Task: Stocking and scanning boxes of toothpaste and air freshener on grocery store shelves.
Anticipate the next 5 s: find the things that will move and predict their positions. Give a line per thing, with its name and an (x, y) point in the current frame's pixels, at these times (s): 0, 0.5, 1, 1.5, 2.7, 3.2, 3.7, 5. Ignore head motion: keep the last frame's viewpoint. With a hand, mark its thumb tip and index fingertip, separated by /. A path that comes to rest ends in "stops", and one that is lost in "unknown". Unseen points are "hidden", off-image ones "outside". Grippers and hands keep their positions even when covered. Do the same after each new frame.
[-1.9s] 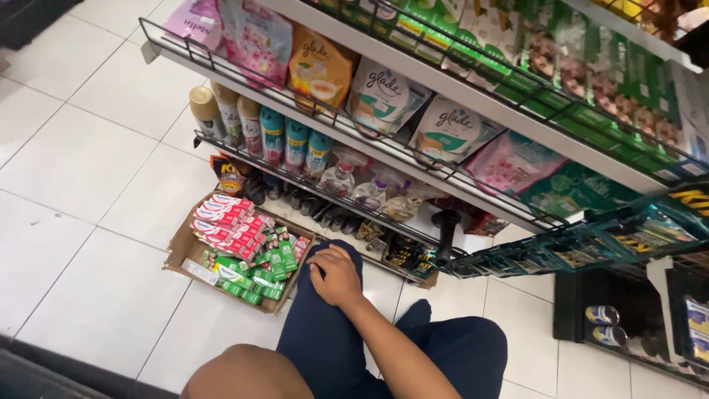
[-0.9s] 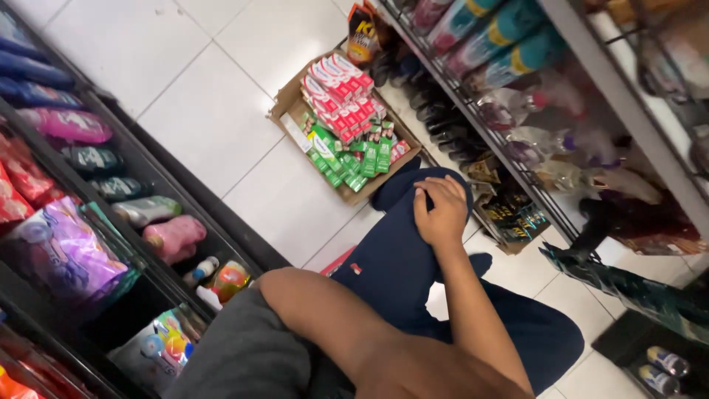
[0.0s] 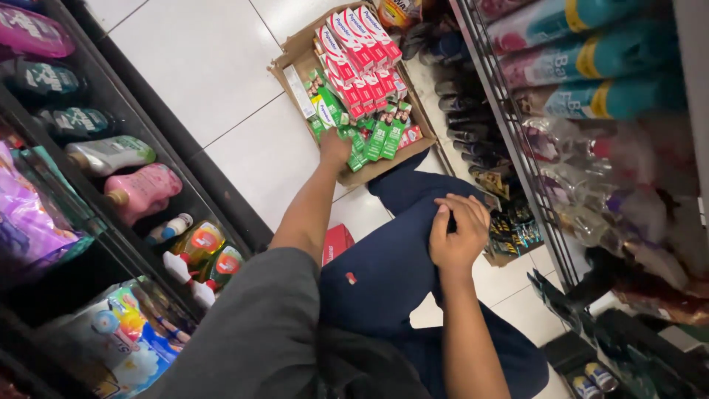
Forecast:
white and green Pepsodent toothpaste box: (298, 91) (298, 91) (300, 80) (304, 82) (529, 285) (531, 309) (519, 302) (512, 281)
black handheld barcode scanner: (596, 277) (596, 277) (596, 277) (596, 277) (583, 296) (584, 351) (490, 332) (485, 345)
left hand: (351, 139)/(336, 128) (339, 111)/(305, 107) (335, 110)/(313, 96) (333, 103)/(322, 98) (498, 261)/(501, 254) (485, 270)/(496, 272) (484, 256)/(494, 258) (478, 255)/(481, 228)
right hand: (443, 206)/(439, 201) (444, 201)/(438, 196) (443, 203)/(438, 196) (451, 198)/(446, 193) (577, 316)/(553, 313) (536, 356)/(540, 334) (459, 331)/(478, 317) (460, 344)/(471, 325)

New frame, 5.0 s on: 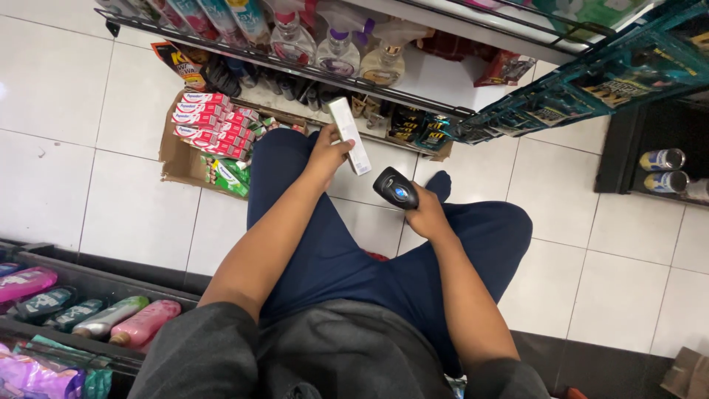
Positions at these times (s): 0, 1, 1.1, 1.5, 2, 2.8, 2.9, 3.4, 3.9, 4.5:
white and green Pepsodent toothpaste box: (349, 135) (344, 133) (345, 133) (348, 133) (366, 140) (362, 144) (365, 147) (384, 167) (395, 141) outside
black handheld barcode scanner: (399, 192) (400, 188) (400, 188) (403, 186) (458, 104) (458, 91) (449, 92) stops
left hand: (353, 143)/(343, 124) (352, 145)/(330, 121) (352, 145)/(330, 121) (354, 143)/(334, 122) (355, 135)/(371, 137) (362, 133)/(368, 137) (364, 138)/(369, 137) (377, 169)/(385, 157) (377, 185)/(378, 136) (246, 81)/outside
right hand: (411, 210)/(403, 189) (411, 207)/(405, 186) (411, 207)/(405, 187) (411, 205)/(408, 183) (448, 115)/(448, 111) (446, 120)/(482, 107) (428, 148)/(463, 134) (386, 171)/(383, 179) (392, 155)/(390, 151) (278, 118)/outside

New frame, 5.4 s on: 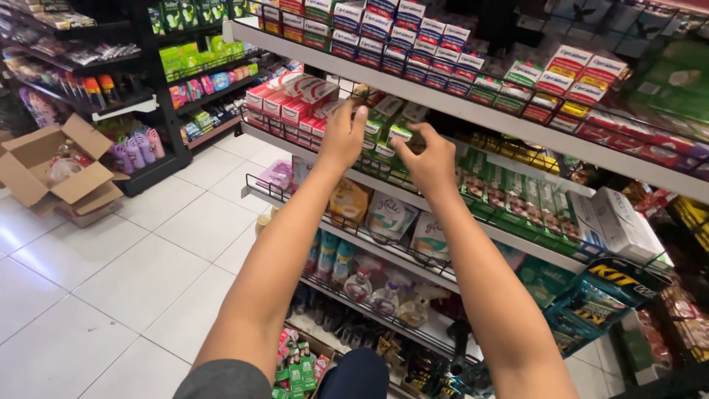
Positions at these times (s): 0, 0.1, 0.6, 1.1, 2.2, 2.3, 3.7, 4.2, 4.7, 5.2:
white and green Pepsodent toothpaste box: (407, 123) (403, 122) (396, 121) (396, 123) (395, 125) (395, 125) (391, 126) stops
left hand: (361, 110)/(358, 102) (364, 108)/(358, 108) (365, 113)/(360, 124) (365, 115)/(362, 123) (369, 118)/(365, 116) (369, 119)/(365, 117) (364, 118)/(361, 116) (362, 120)/(359, 121) stops
right hand: (394, 141)/(408, 126) (390, 141)/(406, 126) (396, 144)/(408, 120) (392, 147)/(407, 123) (390, 149)/(404, 128) (388, 151)/(404, 128) (389, 164)/(394, 150) (378, 157)/(391, 151) (379, 160)/(394, 150) (381, 158)/(402, 146)

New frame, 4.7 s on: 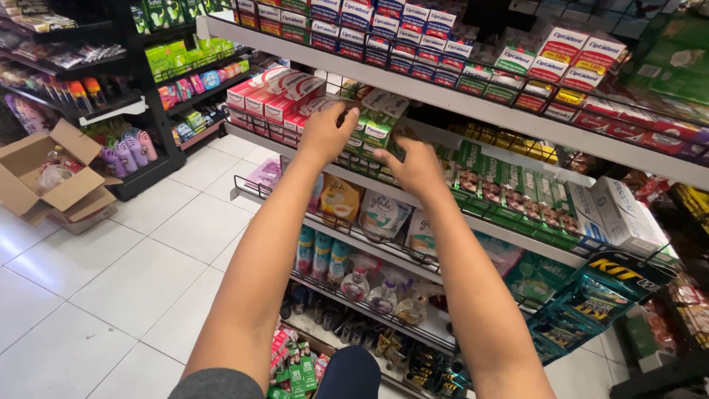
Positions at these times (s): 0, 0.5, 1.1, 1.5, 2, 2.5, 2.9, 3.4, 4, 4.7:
left hand: (357, 110)/(354, 108) (356, 111)/(353, 111) (357, 112)/(351, 112) (363, 114)/(353, 111) (373, 137)/(351, 109) (366, 129)/(347, 107) (342, 161)/(321, 135) outside outside outside
right hand: (374, 151)/(391, 140) (377, 149)/(398, 135) (377, 147)/(395, 134) (386, 151)/(395, 135) (427, 148)/(424, 125) (423, 146)/(425, 120) (415, 169)/(409, 134) (335, 382)/(345, 372) (325, 376)/(331, 376) (327, 368)/(327, 367)

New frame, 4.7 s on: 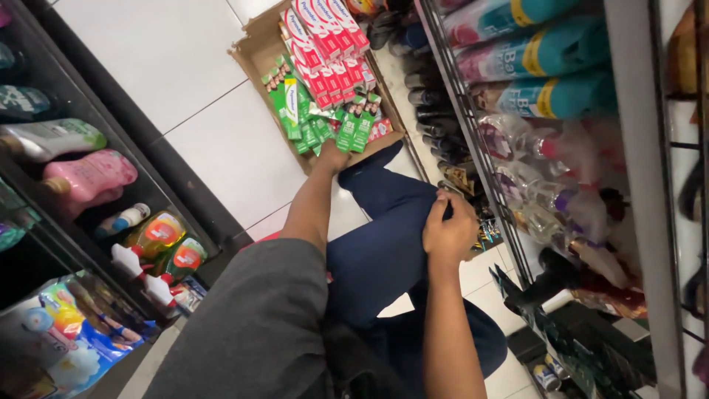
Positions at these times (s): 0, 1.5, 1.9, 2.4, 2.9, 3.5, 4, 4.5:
black handheld barcode scanner: (548, 279) (563, 266) (480, 306) (471, 308) (468, 293) (471, 295) (484, 299) (589, 284)
green Closeup toothpaste box: (326, 135) (529, 225) (483, 217) (489, 214) (480, 197) (480, 199) (487, 207) (499, 235)
left hand: (351, 154)/(340, 143) (495, 250)/(532, 229) (476, 207)/(478, 218) (484, 206)/(494, 213) (478, 184)/(488, 184) (480, 187)/(489, 186) (492, 194)/(496, 193) (505, 232)/(489, 244)
right hand: (443, 196)/(442, 192) (548, 272)/(533, 261) (451, 304)/(472, 283) (439, 304)/(443, 298) (433, 288)/(437, 284) (434, 287)/(439, 281) (443, 289)/(455, 278) (561, 279)/(568, 271)

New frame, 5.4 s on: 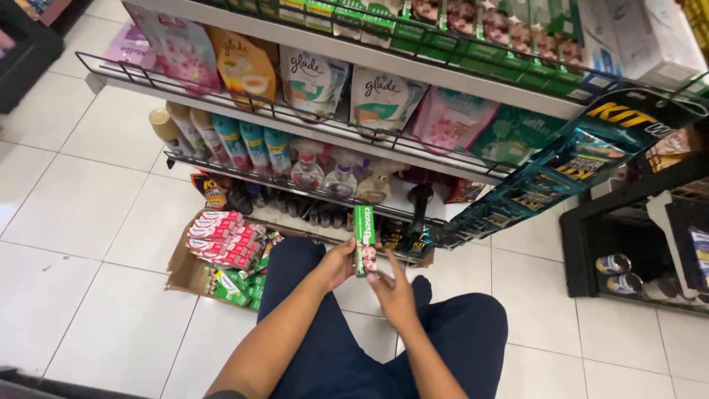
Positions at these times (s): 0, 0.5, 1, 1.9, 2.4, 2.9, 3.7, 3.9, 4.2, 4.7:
green Closeup toothpaste box: (364, 241) (378, 224) (588, 11) (510, 2) outside (502, 0) (492, 0) stops
left hand: (353, 236)/(371, 236) (361, 223)/(374, 206) (448, 68)/outside (452, 22)/(444, 24) (454, 26)/(460, 12) (451, 34)/(461, 16) (443, 54)/outside (440, 60)/outside (436, 64)/outside (429, 67)/outside
right hand: (372, 275)/(391, 249) (379, 278)/(386, 250) (546, 101)/(591, 45) (497, 33)/outside (499, 32)/outside (494, 37)/(507, 0) (531, 43)/outside (517, 39)/outside (517, 39)/outside (537, 33)/outside

